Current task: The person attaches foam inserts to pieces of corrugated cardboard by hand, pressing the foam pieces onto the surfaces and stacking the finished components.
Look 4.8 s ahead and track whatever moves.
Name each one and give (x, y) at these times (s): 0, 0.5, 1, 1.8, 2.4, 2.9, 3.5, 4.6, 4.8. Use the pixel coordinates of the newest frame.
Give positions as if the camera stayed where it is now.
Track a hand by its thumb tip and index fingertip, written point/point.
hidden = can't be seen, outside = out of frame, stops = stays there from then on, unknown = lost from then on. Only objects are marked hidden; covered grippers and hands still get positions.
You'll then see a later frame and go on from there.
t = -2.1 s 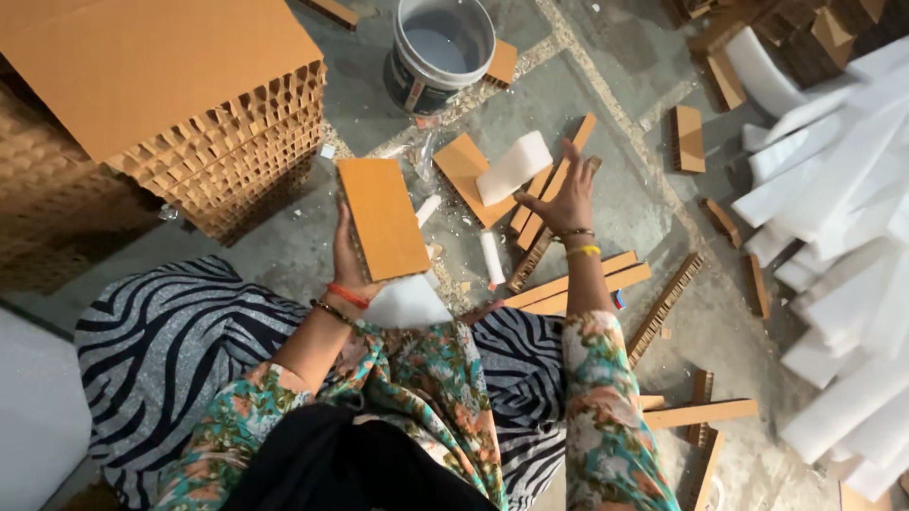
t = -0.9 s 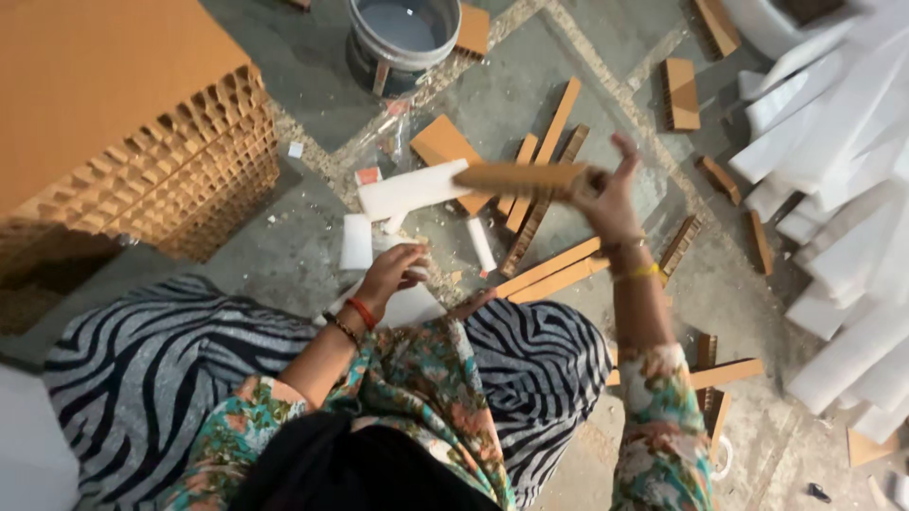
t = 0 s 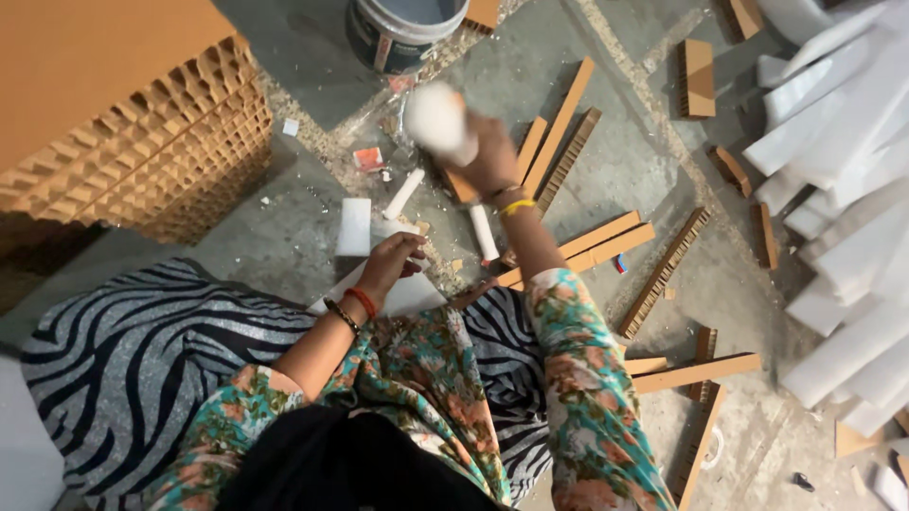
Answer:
white foam block: (439, 122) (493, 137) (474, 166) (421, 260) (460, 211) (405, 276) (458, 229) (462, 221) (466, 223)
rectangular honeycomb cardboard piece: (457, 173) (457, 173) (381, 203) (372, 232) (392, 258) (331, 209) (366, 240) (367, 246) (361, 238)
left hand: (413, 240)/(424, 244) (414, 241)/(423, 245) (350, 209)/(381, 188) (346, 198)/(391, 199) (371, 213)/(413, 217) (310, 182)/(355, 176) (348, 199)/(396, 200) (354, 206)/(394, 215) (346, 202)/(389, 205)
right hand: (443, 158)/(459, 116) (474, 157)/(486, 137) (467, 184)/(476, 148) (408, 248)/(412, 209) (426, 207)/(447, 160) (382, 296)/(373, 249) (425, 218)/(442, 179) (444, 202)/(468, 160) (448, 203)/(473, 162)

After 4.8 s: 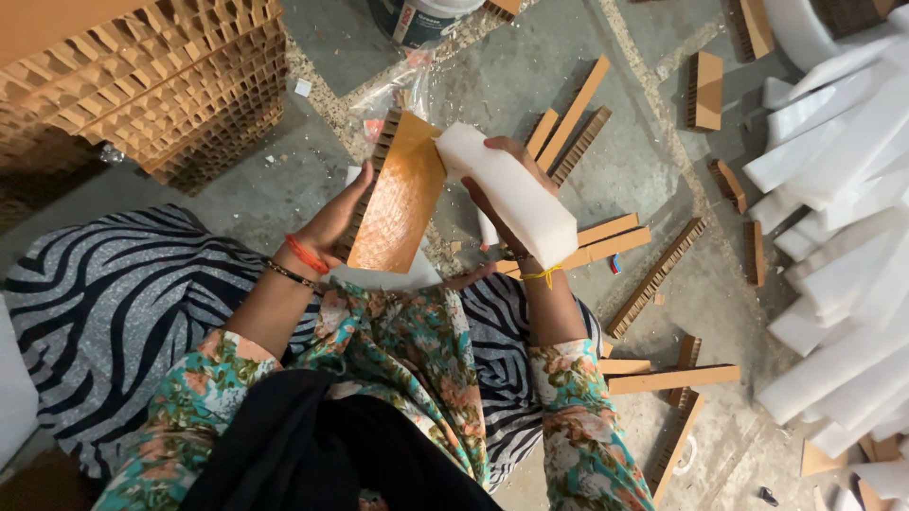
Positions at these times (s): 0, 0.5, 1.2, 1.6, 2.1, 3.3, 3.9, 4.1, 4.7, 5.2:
white foam block: (507, 193) (526, 190) (426, 229) (438, 216) (509, 173) (564, 86) outside outside (547, 155) (532, 145)
rectangular honeycomb cardboard piece: (398, 193) (404, 199) (338, 156) (366, 167) (410, 211) (418, 193) (425, 207) (411, 183) (374, 168) (381, 174)
rectangular honeycomb cardboard piece: (506, 6) (506, 6) (506, 6) (506, 6) (506, 6) (506, 6) outside outside (490, 152) (491, 146)
left hand: (366, 165)/(408, 175) (372, 165)/(411, 172) (296, 148)/(356, 139) (342, 176)/(370, 161) (384, 201)/(413, 195) (378, 173)/(423, 184) (387, 195)/(422, 204) (374, 176)/(419, 181) (328, 158)/(382, 140) (328, 163)/(380, 155)
right hand: (469, 180)/(501, 141) (475, 188)/(507, 149) (398, 248)/(413, 206) (408, 228)/(425, 191) (453, 172)/(484, 138) (520, 116)/(537, 95) outside (523, 30)/(556, 41) (498, 164)/(513, 151) (536, 172)/(562, 152)

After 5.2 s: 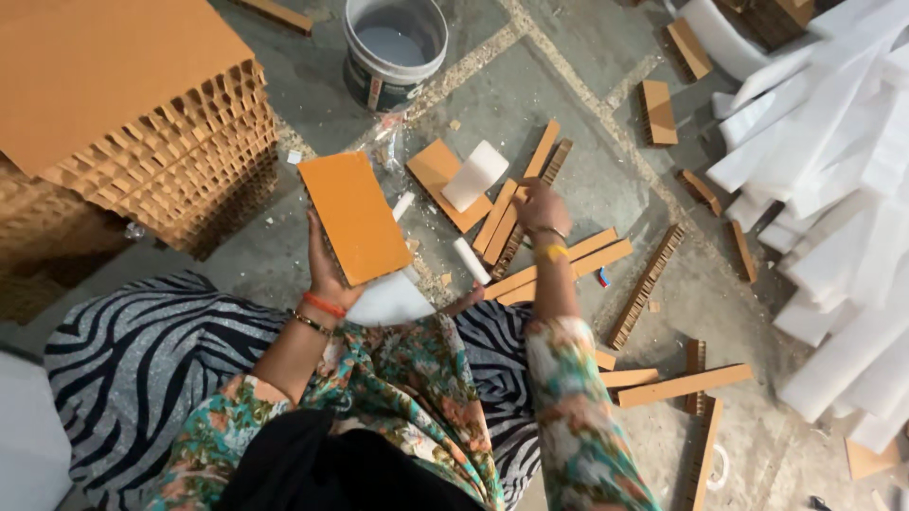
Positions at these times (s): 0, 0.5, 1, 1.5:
rectangular honeycomb cardboard piece: (355, 217) (370, 206) (573, 90) (623, 47)
left hand: (306, 213)/(353, 201) (331, 233)/(377, 208) (420, 310)/(425, 299) (410, 280)/(416, 279)
right hand: (501, 200)/(523, 179) (403, 292)/(481, 215) (564, 142)/(661, 107) (491, 195)/(530, 133)

